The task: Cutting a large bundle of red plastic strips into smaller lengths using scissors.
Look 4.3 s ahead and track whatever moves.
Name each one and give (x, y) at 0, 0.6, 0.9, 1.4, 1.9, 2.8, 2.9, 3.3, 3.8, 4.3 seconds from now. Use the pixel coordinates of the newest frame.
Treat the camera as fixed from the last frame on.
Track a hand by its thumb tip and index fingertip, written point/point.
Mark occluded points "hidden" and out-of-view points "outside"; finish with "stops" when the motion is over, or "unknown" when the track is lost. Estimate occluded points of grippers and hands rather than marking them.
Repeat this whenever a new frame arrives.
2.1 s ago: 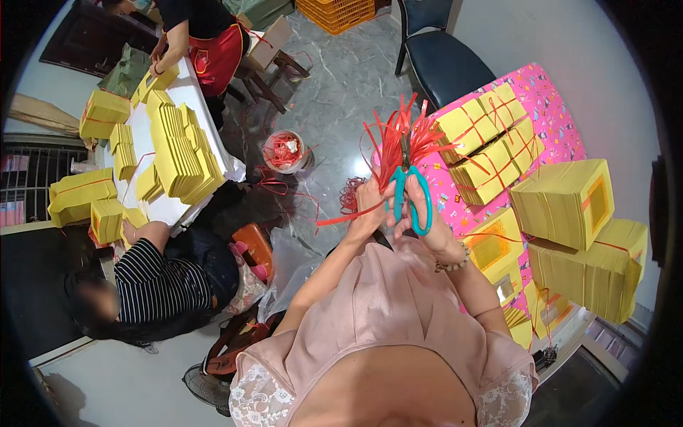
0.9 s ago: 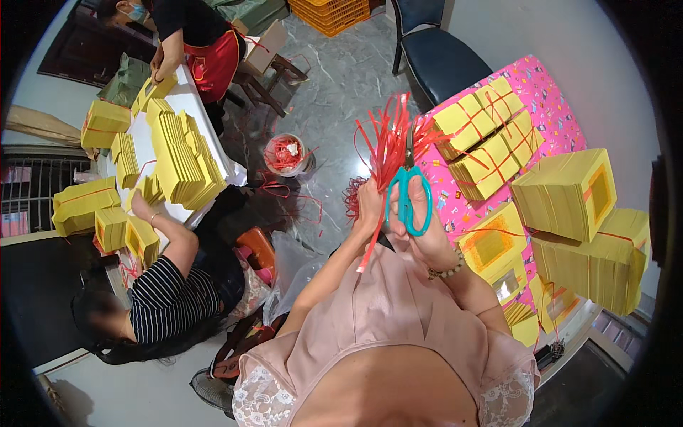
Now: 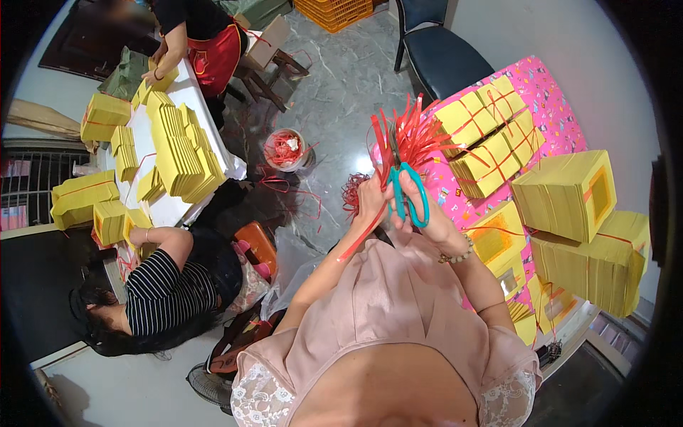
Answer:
bundle of red plastic strips: (388, 158) (386, 160) (384, 163) (379, 159) (374, 159) (375, 167) stops
teal-handled scissors: (401, 174) (401, 169) (399, 171) (421, 187) (423, 200) (402, 191) (402, 190) (400, 180) (410, 194) (414, 186)
left hand: (393, 181)/(390, 172) (392, 180)/(390, 174) (391, 182)/(388, 174) (386, 170)/(381, 177) (363, 161)/(382, 183) (356, 165)/(383, 194) (355, 165)/(383, 194) (355, 165)/(393, 192) (353, 164)/(388, 189) (351, 164)/(384, 191)
right hand: (407, 171)/(389, 194) (407, 165)/(388, 191) (405, 169)/(390, 193) (434, 187)/(407, 209) (440, 208)/(412, 227) (407, 190)/(387, 206) (407, 189)/(388, 205) (407, 181)/(396, 204) (419, 195)/(406, 218) (428, 185)/(408, 214)

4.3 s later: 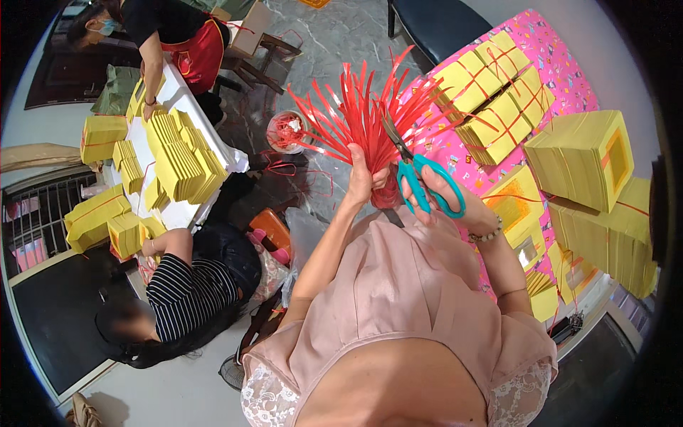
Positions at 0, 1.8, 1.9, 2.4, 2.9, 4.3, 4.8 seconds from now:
teal-handled scissors: (412, 165) (409, 150) (410, 144) (407, 140) (408, 140) (411, 164) (408, 163)
left hand: (345, 146)/(386, 169) (361, 149)/(383, 169) (366, 152)/(385, 163) (367, 156)/(378, 159) (392, 171)/(391, 151) (341, 141)/(389, 173) (347, 138)/(390, 175)
right hand: (426, 165)/(410, 195) (416, 145)/(403, 181) (420, 137)/(402, 173) (418, 132)/(402, 166) (425, 128)/(407, 167) (425, 161)/(408, 192) (418, 167)/(408, 188)

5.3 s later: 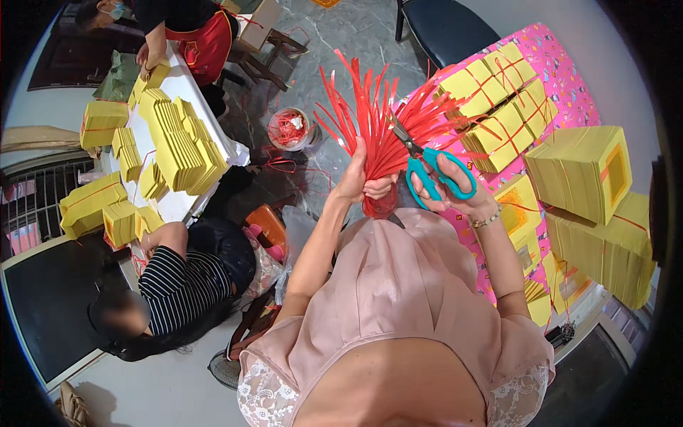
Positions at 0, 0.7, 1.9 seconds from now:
bundle of red plastic strips: (380, 155) (359, 132) (241, 112)
teal-handled scissors: (420, 157) (446, 150) (448, 158)
left hand: (353, 136)/(394, 179) (342, 126)/(380, 149) (155, 31)/(181, 38)
right hand: (443, 154)/(422, 186) (474, 159)/(440, 182) (442, 159)/(453, 140)

